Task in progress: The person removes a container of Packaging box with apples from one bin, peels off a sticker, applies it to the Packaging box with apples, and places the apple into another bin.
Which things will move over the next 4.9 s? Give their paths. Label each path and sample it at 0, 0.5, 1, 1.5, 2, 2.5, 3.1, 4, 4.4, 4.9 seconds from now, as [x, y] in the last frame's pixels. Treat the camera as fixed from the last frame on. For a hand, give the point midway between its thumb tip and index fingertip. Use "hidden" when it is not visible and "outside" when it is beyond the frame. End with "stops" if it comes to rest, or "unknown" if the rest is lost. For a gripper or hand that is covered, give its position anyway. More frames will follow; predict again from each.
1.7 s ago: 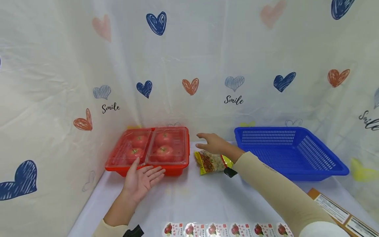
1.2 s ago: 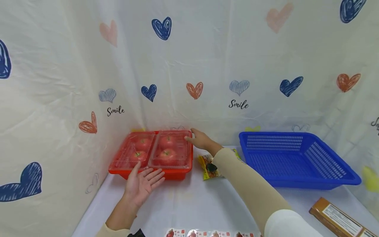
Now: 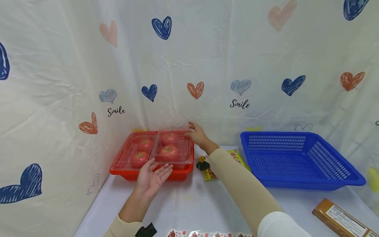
clear plastic box with two apples: [172, 146] [172, 142] [173, 144] [184, 149] [190, 154] [201, 160] [206, 168] [219, 179] [226, 185] [228, 198]
left hand: [160, 159] [160, 156] [157, 154] [165, 157] [168, 156] [176, 156] [181, 153] [192, 158] [199, 163] [203, 174]
right hand: [191, 127] [193, 122] [198, 123] [210, 130] [219, 141] [233, 152] [242, 165] [262, 187] [271, 197] [275, 212]

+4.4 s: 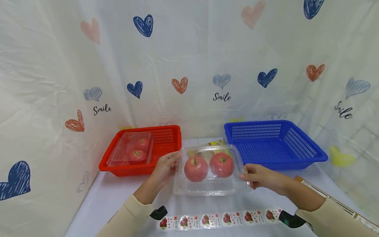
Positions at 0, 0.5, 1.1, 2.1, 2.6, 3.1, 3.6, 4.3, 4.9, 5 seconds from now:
clear plastic box with two apples: [209, 169] [213, 181] [212, 184] [211, 186] [210, 186] [211, 181] stops
strip of apple stickers: [221, 219] [221, 219] [221, 219] [221, 219] [221, 219] [221, 219] [220, 219] [230, 219] [217, 223] [217, 224]
single apple label sticker: [167, 223] [167, 223] [167, 223] [167, 223] [167, 223] [167, 223] [167, 223] [185, 215] [197, 211] [198, 212]
left hand: [185, 153] [190, 164] [190, 169] [189, 172] [188, 172] [173, 203] [167, 228] [188, 216] [204, 211] [205, 213]
right hand: [249, 177] [253, 190] [250, 193] [247, 193] [245, 192] [246, 187] [245, 182] [232, 191] [209, 210] [207, 210]

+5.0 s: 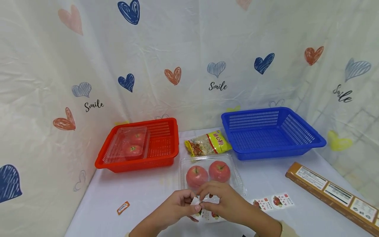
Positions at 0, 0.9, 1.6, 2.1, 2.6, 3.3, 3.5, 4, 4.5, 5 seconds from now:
strip of apple stickers: [217, 217] [219, 215] [224, 225] [225, 227] [227, 226] [230, 223] stops
single apple label sticker: [197, 206] [199, 204] [199, 207] [198, 207] [201, 205] [210, 195] [212, 193] [218, 187] [214, 178] [210, 172]
left hand: [204, 207] [199, 202] [203, 200] [199, 200] [190, 208] [177, 228] [174, 228] [175, 228] [184, 194] [187, 184]
right hand: [206, 205] [207, 198] [202, 208] [204, 208] [210, 206] [218, 198] [222, 195] [224, 180] [218, 170] [213, 164]

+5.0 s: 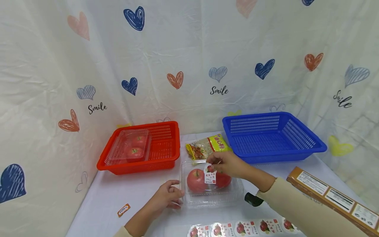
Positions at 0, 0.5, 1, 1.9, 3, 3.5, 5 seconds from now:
right hand: [214, 167] [211, 167] [211, 169] [210, 173] [208, 180] [212, 189] [223, 190]

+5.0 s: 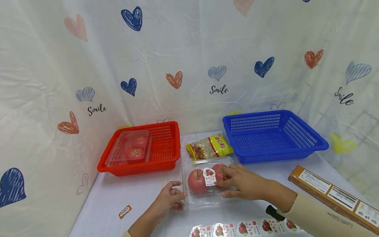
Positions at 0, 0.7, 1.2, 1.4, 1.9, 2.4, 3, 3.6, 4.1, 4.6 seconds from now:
clear plastic box with two apples: [209, 183] [209, 183] [209, 183] [210, 181] [210, 183] [209, 187] [205, 189] [212, 189] [229, 179] [257, 150]
single apple label sticker: [210, 176] [210, 176] [210, 176] [210, 176] [210, 176] [210, 179] [206, 179] [211, 180] [230, 169] [257, 141]
left hand: [189, 188] [186, 177] [189, 165] [189, 164] [191, 168] [188, 182] [192, 197] [197, 209] [216, 180] [236, 153]
right hand: [224, 191] [239, 179] [256, 191] [255, 202] [247, 204] [245, 189] [235, 178] [236, 176] [250, 163] [278, 137]

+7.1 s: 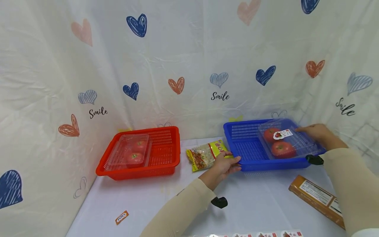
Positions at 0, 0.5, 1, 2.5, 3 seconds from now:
left hand: [242, 156] [242, 157] [235, 158] [135, 135] unknown

